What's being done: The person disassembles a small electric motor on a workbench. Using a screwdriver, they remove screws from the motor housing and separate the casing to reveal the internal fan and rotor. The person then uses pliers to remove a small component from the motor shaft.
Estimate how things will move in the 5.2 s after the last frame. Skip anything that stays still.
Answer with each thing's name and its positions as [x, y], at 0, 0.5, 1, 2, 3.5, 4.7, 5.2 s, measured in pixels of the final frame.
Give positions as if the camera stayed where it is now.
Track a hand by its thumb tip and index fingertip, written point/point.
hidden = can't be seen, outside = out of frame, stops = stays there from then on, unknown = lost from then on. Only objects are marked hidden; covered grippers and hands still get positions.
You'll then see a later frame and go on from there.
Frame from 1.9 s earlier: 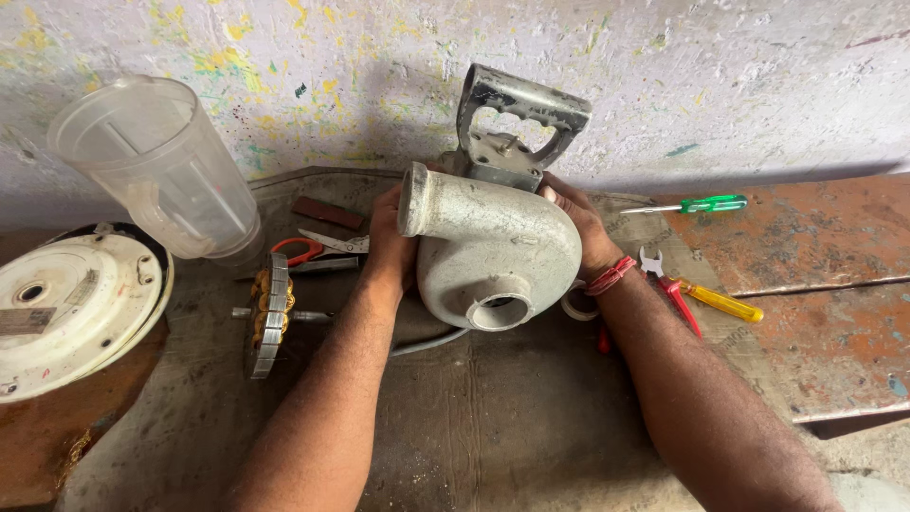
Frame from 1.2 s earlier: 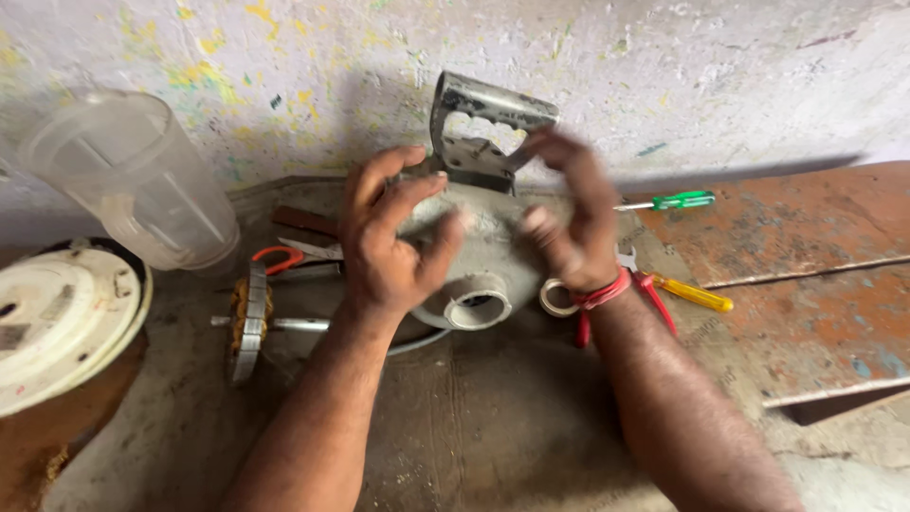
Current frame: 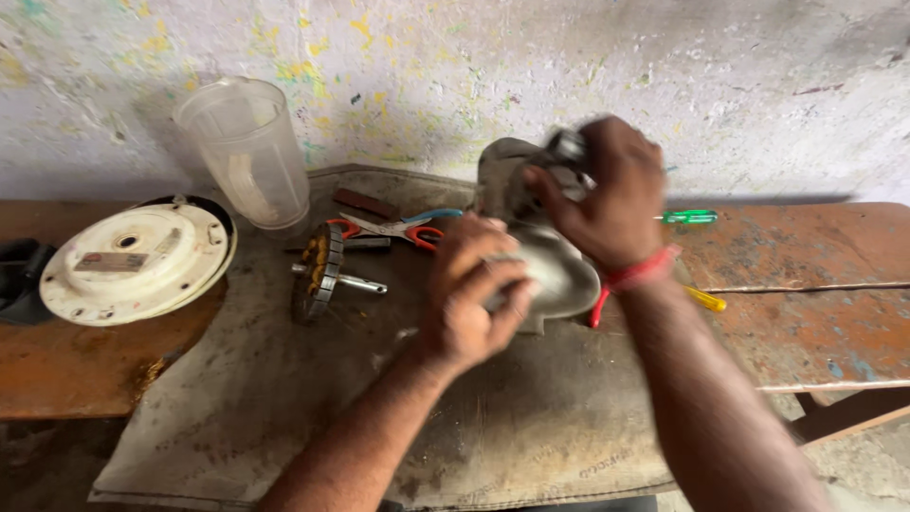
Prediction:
grey metal electric blower motor with handle: [529, 235] [533, 260] [517, 279] [477, 232] [526, 236] [530, 237] [557, 246]
green-handled screwdriver: [680, 218] [680, 218] [680, 218] [680, 218] [680, 218] [727, 204] [639, 306]
left hand: [530, 284]/[518, 273] [550, 463]/[551, 400] [447, 248]/[472, 215] [440, 252]/[436, 194] [466, 228]/[483, 214] [463, 223]/[455, 229] [587, 263]/[559, 148]
right hand: [528, 172]/[574, 152] [611, 261]/[606, 237] [639, 269]/[618, 260] [608, 210]/[589, 183] [669, 227]/[678, 194] [707, 226]/[739, 178] [629, 327]/[642, 287]

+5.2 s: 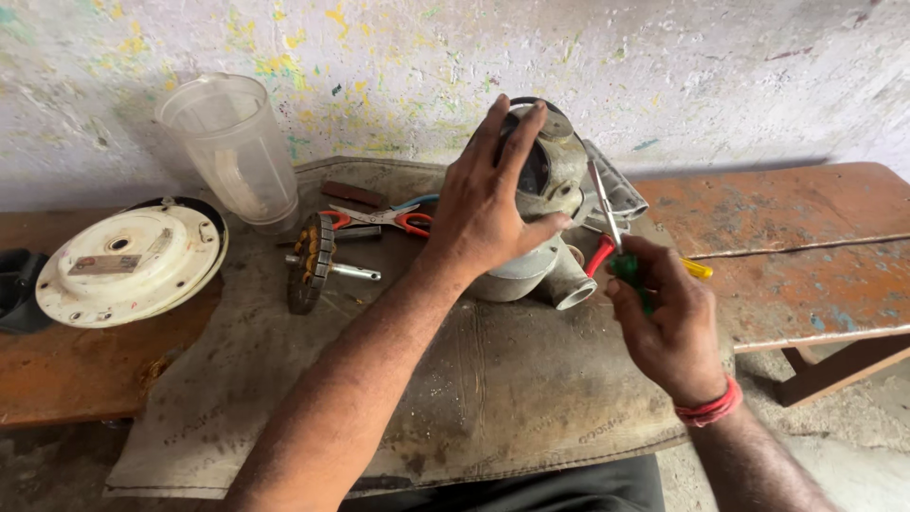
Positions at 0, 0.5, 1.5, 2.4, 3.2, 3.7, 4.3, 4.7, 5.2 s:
grey metal electric blower motor with handle: [540, 206] [537, 197] [533, 181] [512, 193] [511, 193] [509, 193] [496, 205] stops
green-handled screwdriver: [621, 259] [612, 281] [641, 194] [542, 176] [533, 193] [535, 194] [494, 188] stops
left hand: [571, 223]/[536, 107] [550, 173]/[542, 79] [527, 246]/[470, 143] [515, 266]/[451, 167] [506, 255]/[452, 170] [506, 255]/[450, 172] [516, 274]/[454, 172] [520, 274]/[455, 173] [520, 277]/[462, 175]
right hand: [614, 282]/[624, 242] [607, 313]/[621, 265] [661, 206]/[702, 174] [563, 176]/[572, 133] [565, 199]/[566, 157] [570, 195]/[571, 158] [563, 73]/[545, 138] [553, 66]/[556, 143] [544, 74]/[516, 109]

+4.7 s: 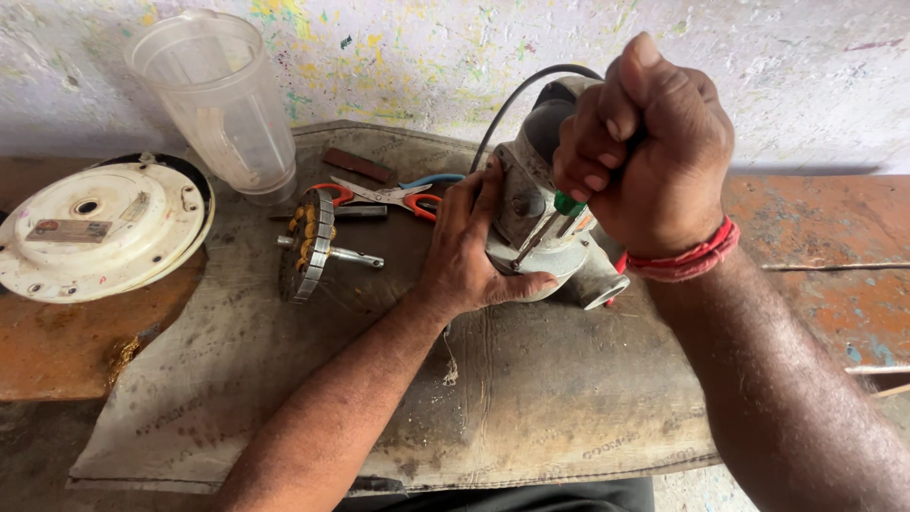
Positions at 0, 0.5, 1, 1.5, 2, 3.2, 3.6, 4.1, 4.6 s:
grey metal electric blower motor with handle: [537, 202] [540, 208] [540, 213] [538, 222] [537, 210] stops
green-handled screwdriver: [567, 203] [569, 198] [568, 212] [565, 233] [578, 223] [565, 214] [565, 218] [573, 221] [580, 213]
left hand: [552, 287]/[488, 162] [552, 290]/[497, 166] [551, 293]/[495, 169] [550, 293]/[494, 168] [548, 261]/[510, 238] [545, 253]/[514, 254] stops
right hand: [660, 46]/[638, 147] [645, 55]/[593, 98] [630, 45]/[585, 121] [622, 61]/[589, 163] [660, 52]/[583, 126] [556, 160]/[627, 133] [560, 212]/[569, 190] [583, 224]/[579, 190] [580, 200]/[566, 159]

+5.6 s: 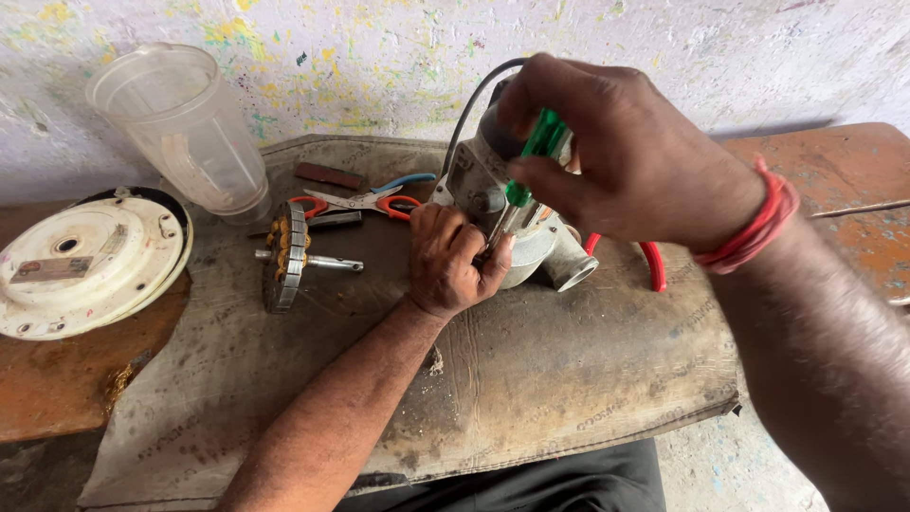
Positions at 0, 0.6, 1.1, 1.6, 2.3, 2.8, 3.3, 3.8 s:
grey metal electric blower motor with handle: [500, 196] [502, 194] [505, 188] [508, 188] [509, 192] [508, 197] [510, 192] [525, 183]
green-handled screwdriver: [520, 188] [528, 187] [530, 187] [533, 185] [532, 184] [529, 188] [533, 188] [709, 39]
right hand: [515, 170]/[507, 127] [518, 149]/[537, 107] [526, 135]/[549, 104] [536, 145]/[539, 123] [521, 182]/[516, 126] [509, 169]/[510, 109] [520, 156]/[525, 112] [704, 85]/[719, 37]

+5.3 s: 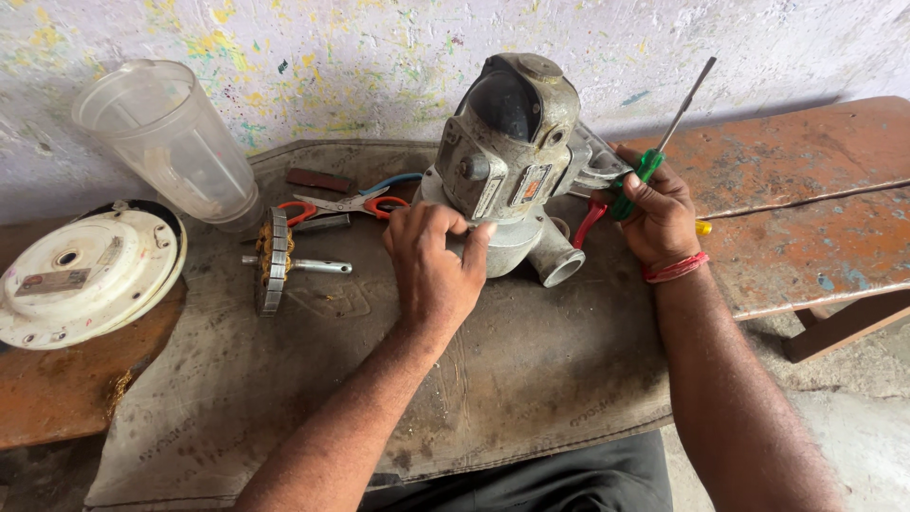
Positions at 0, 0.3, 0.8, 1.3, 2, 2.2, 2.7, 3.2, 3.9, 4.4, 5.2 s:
grey metal electric blower motor with handle: [509, 171] [509, 168] [508, 169] [507, 167] [504, 170] [485, 179] [466, 181] stops
green-handled screwdriver: [651, 162] [650, 162] [651, 165] [650, 165] [660, 170] [652, 176] [678, 94] [623, 169] [541, 182] stops
left hand: [490, 230]/[462, 230] [489, 225]/[467, 224] [427, 199]/[432, 200] [397, 246]/[383, 234] [513, 183]/[474, 103] [471, 208]/[428, 120] [456, 218]/[410, 130] stops
right hand: [630, 177]/[619, 150] [630, 181]/[621, 152] [626, 183]/[621, 155] [625, 184]/[621, 156] [632, 191]/[620, 158] [637, 188]/[617, 168] [677, 143]/[684, 114] [645, 162]/[650, 125] [565, 187]/[556, 158] [556, 187]/[552, 159] [548, 193]/[549, 157]

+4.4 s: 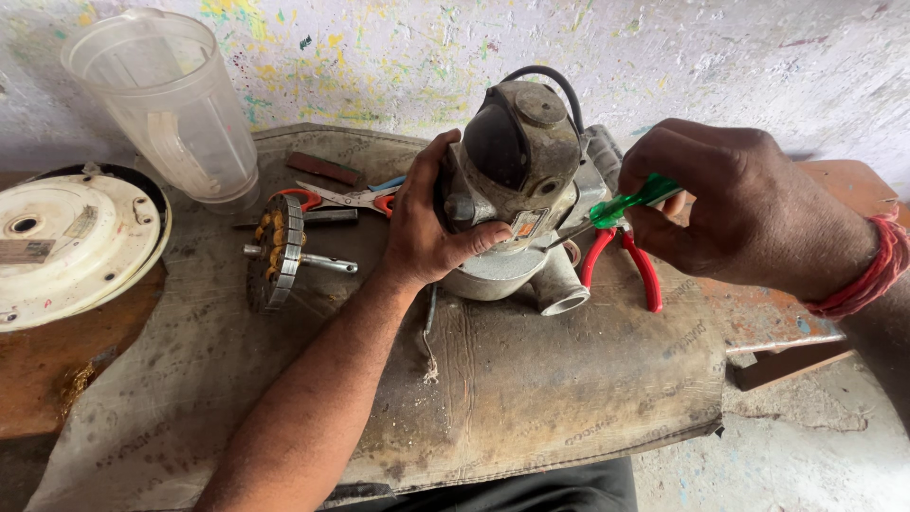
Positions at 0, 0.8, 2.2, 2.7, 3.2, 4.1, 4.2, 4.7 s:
green-handled screwdriver: [611, 210] [610, 208] [599, 201] [578, 206] [593, 191] [598, 192] [606, 189] [610, 192]
left hand: [503, 238]/[451, 133] [507, 239]/[455, 132] [503, 234]/[466, 152] stops
right hand: [630, 218]/[633, 189] [622, 223]/[631, 187] [676, 74]/[646, 142] [571, 128]/[599, 145] [590, 179]/[600, 138] [603, 185]/[606, 156] [608, 164]/[622, 131] [625, 162]/[643, 140]

